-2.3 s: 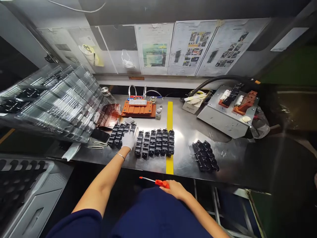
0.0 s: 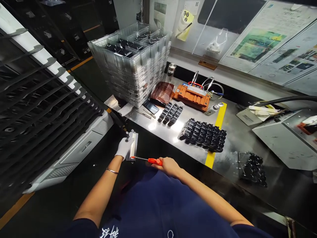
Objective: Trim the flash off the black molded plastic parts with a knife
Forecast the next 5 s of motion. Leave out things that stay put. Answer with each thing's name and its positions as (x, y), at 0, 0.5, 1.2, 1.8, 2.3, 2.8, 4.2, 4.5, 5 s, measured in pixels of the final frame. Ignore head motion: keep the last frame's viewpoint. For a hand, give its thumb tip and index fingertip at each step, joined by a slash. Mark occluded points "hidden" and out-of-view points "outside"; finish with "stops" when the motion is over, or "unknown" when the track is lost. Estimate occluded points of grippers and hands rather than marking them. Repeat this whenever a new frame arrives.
red air blow gun: (155, 161) (163, 154) (205, 160) (210, 167) (187, 161) hidden (160, 155) (163, 155) (190, 163)
black molded plastic part: (133, 145) (136, 152) (164, 139) (184, 125) stops
black molded plastic part: (176, 116) (176, 116) (176, 116) (179, 114) (155, 145) (126, 153) (132, 150) (134, 152) (171, 128)
left hand: (133, 139)/(131, 141) (139, 146)/(137, 146) (167, 142)/(167, 139) (185, 120)/(183, 117) (159, 141)/(158, 142) (126, 146)/(128, 150) (136, 147)/(134, 144) (140, 150)/(137, 147) (174, 130)/(172, 125)
right hand: (152, 165)/(160, 166) (161, 157)/(167, 160) (203, 162)/(204, 169) (210, 169)/(210, 174) (185, 163)/(188, 168) unknown

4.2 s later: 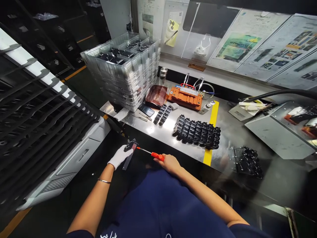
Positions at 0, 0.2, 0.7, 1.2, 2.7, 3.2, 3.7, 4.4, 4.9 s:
red air blow gun: (158, 156) (160, 156) (187, 162) (200, 161) (155, 160) (152, 166) (151, 165) (155, 156) (180, 162)
black molded plastic part: (130, 154) (132, 156) (167, 129) (174, 122) stops
black molded plastic part: (166, 115) (166, 115) (166, 115) (169, 112) hidden (128, 150) (129, 151) (129, 156) (151, 132)
left hand: (134, 150)/(131, 148) (137, 153)/(135, 151) (170, 131)/(168, 126) (176, 114)/(173, 112) unknown
right hand: (154, 159)/(161, 162) (158, 159)/(164, 162) (186, 165)/(189, 168) (199, 164)/(200, 168) (153, 165)/(159, 168) (149, 170)/(156, 172) (149, 169)/(157, 170) (152, 159)/(158, 161) (178, 166)/(181, 168)

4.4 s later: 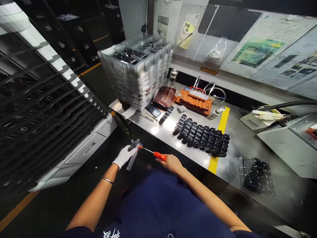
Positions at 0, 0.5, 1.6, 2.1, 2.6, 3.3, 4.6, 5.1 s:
red air blow gun: (159, 156) (183, 167) (178, 164) (157, 158) (157, 160) (154, 164) (185, 164) (187, 161)
black molded plastic part: (134, 154) (156, 133) (175, 123) stops
black molded plastic part: (166, 115) (166, 115) (151, 145) (130, 156) (132, 153) (134, 148) (157, 123) (169, 121)
left hand: (136, 149)/(135, 149) (158, 137)/(156, 135) (156, 141)/(153, 137) (131, 148)/(133, 153) unknown
right hand: (157, 159)/(162, 162) (182, 169)/(185, 172) (178, 167)/(182, 171) (155, 167)/(162, 169) (154, 165)/(162, 168) (152, 168)/(159, 170) (187, 166)/(193, 170) (189, 162)/(191, 166)

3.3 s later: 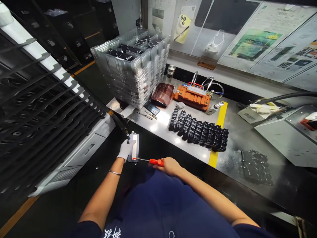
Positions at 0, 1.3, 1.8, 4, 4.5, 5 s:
red air blow gun: (156, 162) (185, 160) (186, 158) (121, 113) stops
black molded plastic part: (134, 147) (157, 121) (168, 118) stops
small folded gray cloth: (180, 106) (180, 106) (180, 106) (177, 109) (201, 112) (203, 120)
left hand: (135, 140)/(133, 141) (163, 121)/(160, 120) (171, 131)/(170, 131) (174, 112)/(168, 106) (195, 117)/(193, 113) (180, 119)/(175, 119)
right hand: (153, 166)/(160, 167) (188, 162)/(194, 166) (190, 158)/(192, 162) (177, 103)/(177, 105) (203, 109)/(203, 107) (212, 108)/(216, 106)

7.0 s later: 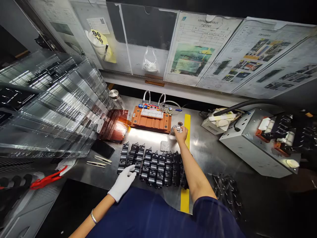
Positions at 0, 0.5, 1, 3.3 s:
small folded gray cloth: (165, 146) (165, 146) (164, 142) (110, 150)
left hand: (135, 173)/(135, 166) (136, 173)/(136, 166) (137, 172)/(137, 165) (89, 168)/(92, 165)
right hand: (175, 129)/(179, 128) (175, 130)/(179, 128) (162, 141)/(167, 137) (108, 158)/(107, 151)

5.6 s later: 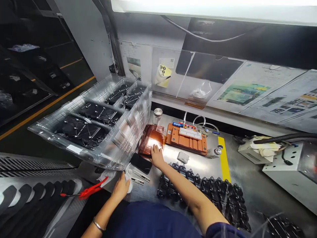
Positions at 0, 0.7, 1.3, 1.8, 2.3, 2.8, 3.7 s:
amber film strip: (156, 142) (157, 150) (177, 171) (208, 164) (206, 155) (209, 150) (192, 135)
blue-handled valve lever: (215, 132) (215, 132) (215, 132) (215, 132) (215, 132) (218, 138) (218, 136)
right hand: (149, 157)/(149, 148) (157, 170)/(155, 165) (177, 173)/(177, 177) (224, 168)/(221, 171) (216, 162)/(212, 163) (222, 159)/(217, 160) (203, 139)/(202, 143)

